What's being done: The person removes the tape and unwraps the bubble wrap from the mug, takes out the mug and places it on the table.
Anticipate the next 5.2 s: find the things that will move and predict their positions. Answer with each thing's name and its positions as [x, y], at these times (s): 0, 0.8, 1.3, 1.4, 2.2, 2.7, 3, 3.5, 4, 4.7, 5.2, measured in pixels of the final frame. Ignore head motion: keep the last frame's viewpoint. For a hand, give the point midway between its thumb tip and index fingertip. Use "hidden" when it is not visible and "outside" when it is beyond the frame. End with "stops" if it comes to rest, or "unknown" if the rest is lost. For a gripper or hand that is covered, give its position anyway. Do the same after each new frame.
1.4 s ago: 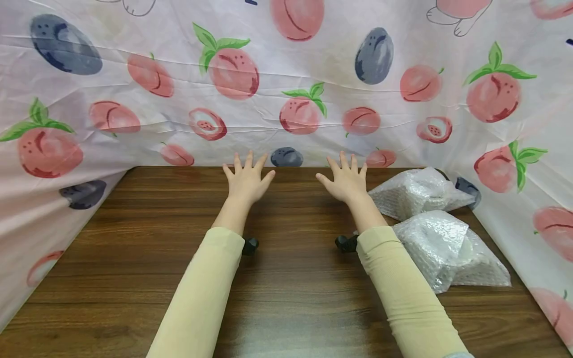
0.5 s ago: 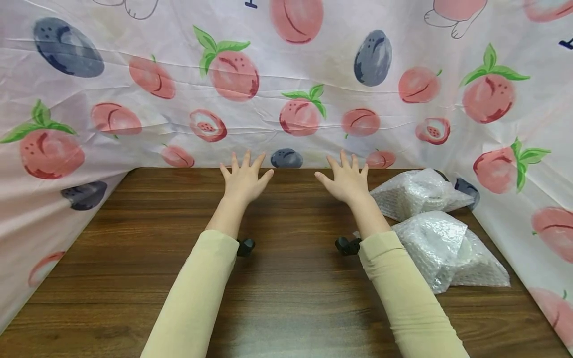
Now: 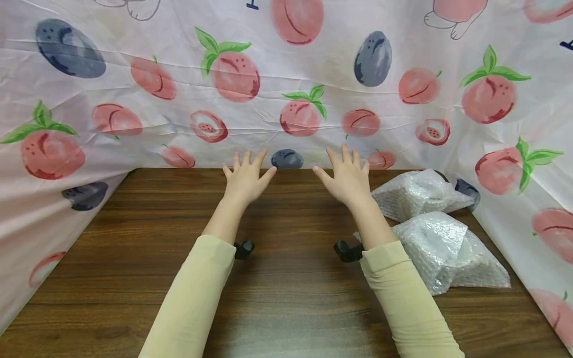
left hand: [261, 159] [275, 158] [294, 165] [299, 167] [327, 188] [339, 195] [347, 197] [366, 206] [380, 214] [396, 228] [405, 237]

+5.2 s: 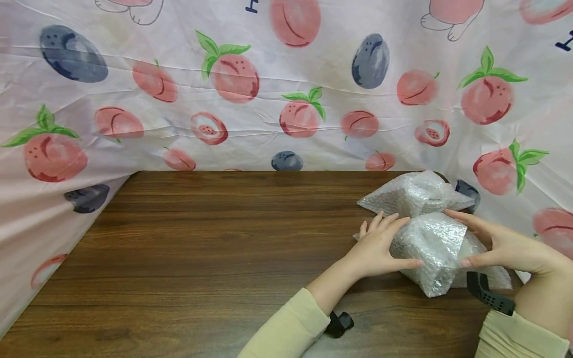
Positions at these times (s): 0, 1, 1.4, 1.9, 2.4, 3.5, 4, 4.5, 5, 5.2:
bubble wrap sheet: [435, 254] [433, 254] [434, 254] [433, 253] [432, 253] [425, 246] [419, 241] [406, 235] [392, 233] [386, 231]
white mug: [432, 249] [433, 249] [433, 248] [432, 247] [431, 247] [422, 239] [416, 235] [403, 229] [390, 226] [384, 225]
left hand: [404, 237] [407, 240] [408, 239] [407, 239] [407, 238] [397, 230] [390, 227] [376, 221] [363, 218] [358, 218]
right hand: [439, 233] [441, 235] [439, 235] [437, 234] [439, 233] [429, 226] [422, 223] [407, 217] [394, 214] [389, 214]

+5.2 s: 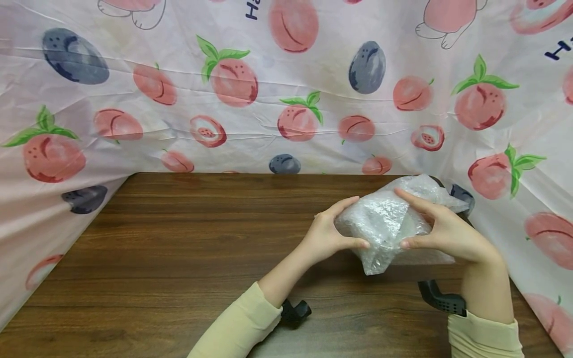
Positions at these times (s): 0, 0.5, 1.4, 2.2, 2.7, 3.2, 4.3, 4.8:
bubble wrap sheet: [377, 230] [361, 233] [328, 230] [312, 228] [303, 223] [297, 220] stops
white mug: [378, 226] [363, 229] [331, 226] [315, 225] [306, 221] [300, 219] [297, 220] [296, 223]
left hand: [354, 220] [336, 224] [304, 221] [287, 219] [278, 215] [272, 212] [267, 210] [266, 210]
right hand: [385, 217] [368, 218] [336, 216] [317, 217] [308, 212] [301, 207] [297, 207] [296, 217]

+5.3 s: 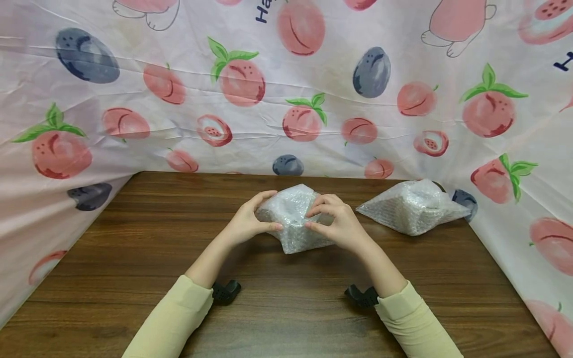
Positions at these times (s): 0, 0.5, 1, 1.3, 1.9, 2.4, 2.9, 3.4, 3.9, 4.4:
right hand: [296, 222] [293, 225] [293, 222] [294, 220] [295, 218] [294, 216] [285, 218] [295, 210] stops

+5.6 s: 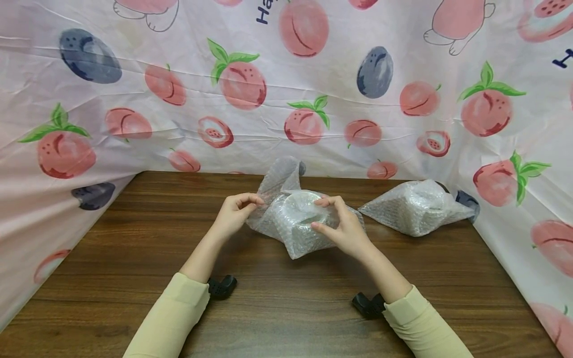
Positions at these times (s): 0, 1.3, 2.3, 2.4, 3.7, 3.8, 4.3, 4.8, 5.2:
left hand: [252, 204] [251, 202] [247, 205] [246, 206] [246, 216] [245, 216] [243, 217] [246, 215] [247, 208]
right hand: [307, 216] [323, 198] [339, 198] [340, 199] [335, 217] [335, 217] [336, 215] [336, 212] [336, 208]

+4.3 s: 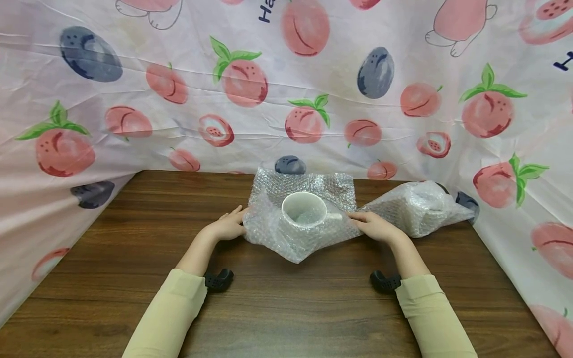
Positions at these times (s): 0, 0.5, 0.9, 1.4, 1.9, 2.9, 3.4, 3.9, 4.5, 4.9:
bubble wrap sheet: [299, 219] [299, 218] [298, 217] [299, 218] [298, 219] [296, 220] [296, 222] [297, 227] [298, 234] [297, 240]
left hand: [242, 217] [246, 215] [246, 208] [240, 197] [238, 204] [240, 229] [243, 233] [241, 240] [249, 236] [245, 252]
right hand: [336, 216] [336, 213] [336, 209] [334, 202] [330, 198] [330, 199] [338, 203] [345, 212] [340, 224] [335, 240]

